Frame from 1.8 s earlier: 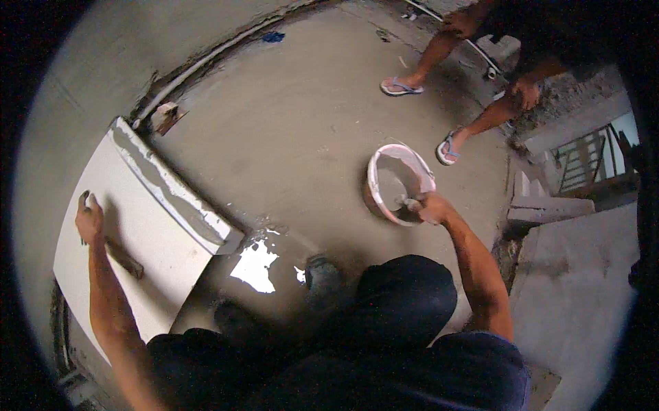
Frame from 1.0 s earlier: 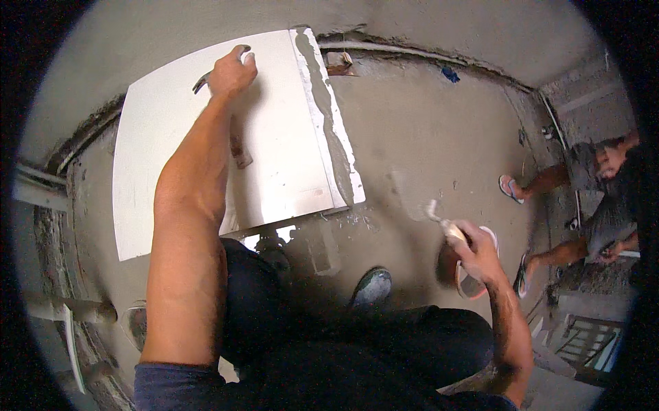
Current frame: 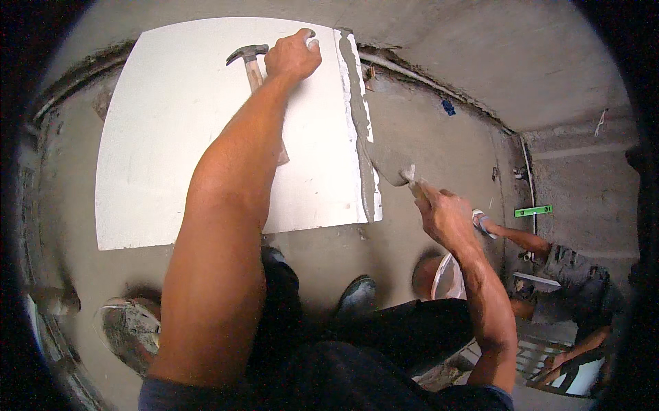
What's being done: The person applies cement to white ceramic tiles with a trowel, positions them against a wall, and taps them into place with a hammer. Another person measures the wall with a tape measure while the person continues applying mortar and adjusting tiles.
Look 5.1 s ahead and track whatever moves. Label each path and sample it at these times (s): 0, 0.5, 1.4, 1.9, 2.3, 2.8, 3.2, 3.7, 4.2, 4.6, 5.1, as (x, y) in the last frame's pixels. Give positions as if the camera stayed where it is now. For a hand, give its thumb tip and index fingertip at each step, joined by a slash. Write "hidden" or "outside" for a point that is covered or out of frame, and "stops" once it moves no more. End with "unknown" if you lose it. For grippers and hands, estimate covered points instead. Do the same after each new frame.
wooden-handled trowel: (408, 178) (407, 210) (483, 283) (458, 302) stops
white rectangular lightweight block: (513, 354) (513, 354) (513, 354) (513, 354) (513, 354) (513, 354) (513, 354) (513, 354) (537, 222) (504, 226) (498, 217)
left hand: (316, 44)/(309, 33) (367, 54)/(356, 52) (456, 120)/(437, 115) (442, 199)/(439, 191) (480, 270)/(489, 253) (495, 250)/(490, 248) (488, 247)/(494, 245) (535, 243)/(543, 225) (573, 217)/(569, 186) (587, 209)/(571, 191) (569, 194)/(555, 171)
right hand: (423, 202)/(423, 186) (424, 240)/(426, 224) (483, 282)/(491, 284) (450, 290)/(453, 289) (485, 244)/(490, 234) (494, 274)/(500, 267) (499, 276)/(499, 272) (539, 321)/(538, 326) (557, 250)/(556, 254) (544, 269)/(544, 258) (513, 252)/(521, 227)

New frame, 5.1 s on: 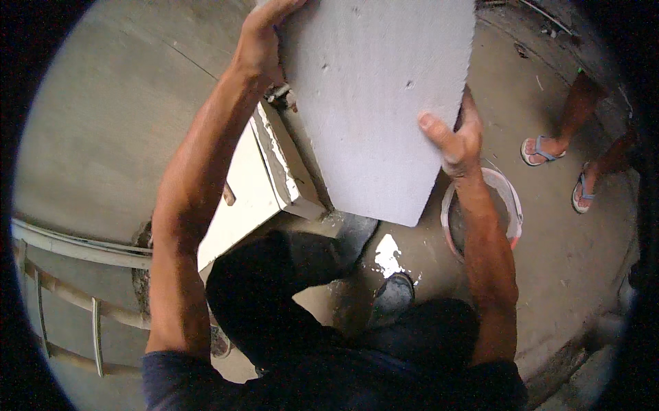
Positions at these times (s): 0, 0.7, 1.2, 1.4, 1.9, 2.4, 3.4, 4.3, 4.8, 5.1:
wooden-handled trowel: (484, 253) (484, 253) (499, 237) (497, 211) (476, 246) (503, 233) outside (486, 76) (509, 227) (505, 231)
white rectangular lightweight block: (379, 103) (365, 106) (402, 113) (403, 114) (396, 115) (386, 104) (386, 114) (364, 114) (347, 99) (350, 102)
left hand: outside (310, 116)/(302, 92) (365, 114)/(339, 76) (368, 121)/(339, 77) (363, 137)/(335, 81) (347, 122)/(328, 80) (351, 142)/(331, 89) (331, 148)/(311, 95) (301, 141)/(294, 109) (313, 137)/(299, 103)
right hand: (423, 119)/(437, 72) (444, 228)/(455, 195) (503, 252)/(509, 245) (505, 221)/(509, 214) (480, 264)/(484, 262) (506, 257)/(505, 265) (477, 10)/outside (518, 126)/(514, 85) (516, 257)/(520, 240) (453, 229)/(465, 183)

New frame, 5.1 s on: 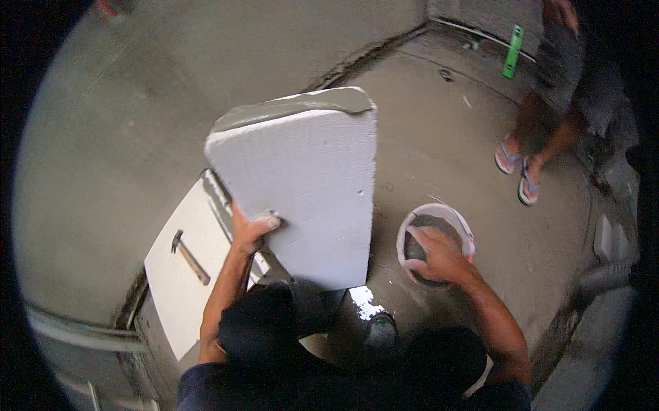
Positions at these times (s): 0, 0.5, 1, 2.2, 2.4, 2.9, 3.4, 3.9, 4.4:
wooden-handled trowel: (458, 259) (455, 265) (452, 270) stops
white rectangular lightweight block: (304, 190) (314, 184) (281, 137) (230, 193) (230, 190) (234, 184) (235, 193) stops
left hand: (276, 222)/(258, 187) (294, 224)/(273, 194) (238, 148)/(241, 126) (212, 191)/(220, 193) (212, 190)/(220, 192) stops
right hand: (410, 270)/(413, 229) (355, 251)/(355, 213) (348, 208)/(353, 139) (194, 201)/(203, 170) (198, 197)/(207, 164) (203, 187)/(214, 155) (200, 192)/(211, 167) (201, 198)/(211, 166) (204, 196)/(212, 166)

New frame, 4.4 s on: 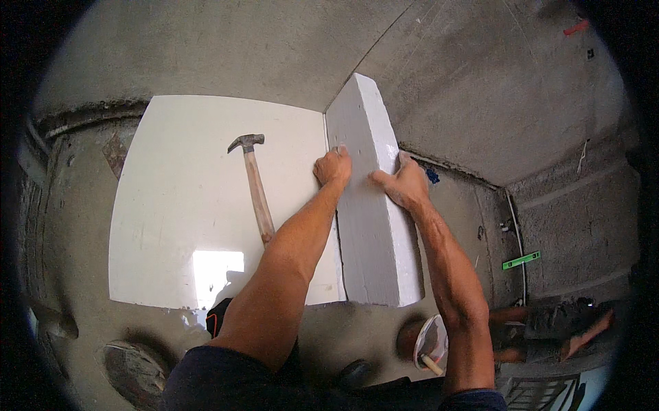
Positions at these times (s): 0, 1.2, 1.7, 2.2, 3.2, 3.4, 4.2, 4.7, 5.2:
claw hammer with wooden handle: (256, 188) (256, 188) (256, 188) (256, 188) (256, 188) (256, 188) (257, 196) (512, 177) (469, 194)
white rectangular lightweight block: (371, 195) (368, 200) (363, 203) (359, 207) (361, 208) (358, 205) (375, 202) stops
left hand: (343, 147)/(337, 155) (340, 145)/(330, 155) (336, 144)/(326, 153) (339, 135)/(331, 145) (311, 109)/(298, 114) (260, 111)/(246, 116) (258, 159)/(238, 157) (495, 95)/(467, 88) (382, 308)/(398, 250)
right hand: (375, 176)/(400, 160) (368, 177)/(392, 166) (367, 173)/(390, 163) (366, 170)/(385, 164) (362, 169)/(384, 160) (365, 167)/(388, 158) (456, 228)/(452, 215) (464, 210)/(452, 183) (427, 200)/(420, 189)

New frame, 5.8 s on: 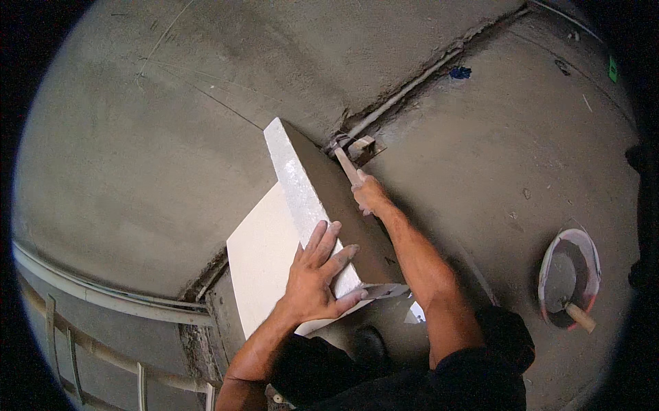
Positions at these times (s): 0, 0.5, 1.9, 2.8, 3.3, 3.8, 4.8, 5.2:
claw hammer with wooden handle: (350, 170) (345, 168) hidden (253, 138) (228, 150) (239, 164) (429, 208) (439, 301)
left hand: (359, 295)/(352, 248) (360, 295)/(360, 246) (373, 291)/(374, 243) (371, 292)/(370, 244) (368, 292)/(369, 244) (369, 291)/(368, 244) (344, 298)/(364, 241) (343, 296)/(364, 242)
right hand: (352, 188)/(360, 172) (356, 186)/(362, 168) (384, 189)/(382, 174) (327, 137)/(321, 109) (310, 141)/(300, 121) (313, 143)/(306, 124) (460, 215)/(462, 205) (470, 297)/(472, 275)

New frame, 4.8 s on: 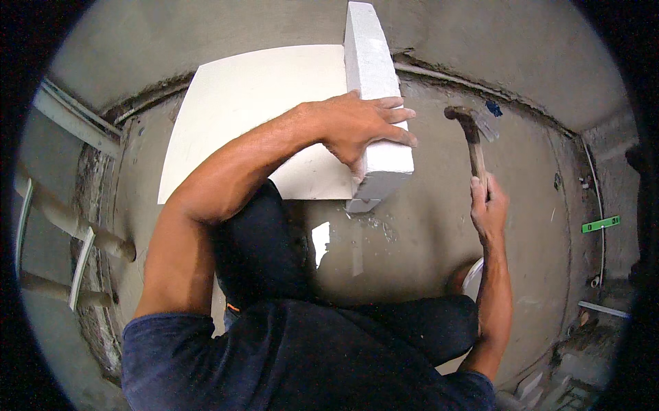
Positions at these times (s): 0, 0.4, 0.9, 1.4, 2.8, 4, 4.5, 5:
claw hammer with wooden handle: (477, 159) (422, 232) (410, 227) (414, 213) (403, 236) (387, 219) (400, 218) (388, 213)
left hand: (351, 177)/(412, 142) (351, 175)/(412, 142) (352, 174)/(412, 141) (352, 174)/(412, 143) (336, 171)/(404, 140) (328, 161)/(390, 135) (335, 180)/(394, 130) (335, 168)/(393, 131)
right hand: (474, 182)/(475, 177) (433, 245)/(443, 230) (413, 235)/(427, 219) (416, 223)/(429, 209) (406, 249)/(414, 232) (386, 233)/(398, 221) (399, 228)/(395, 229) (387, 227)/(388, 219)

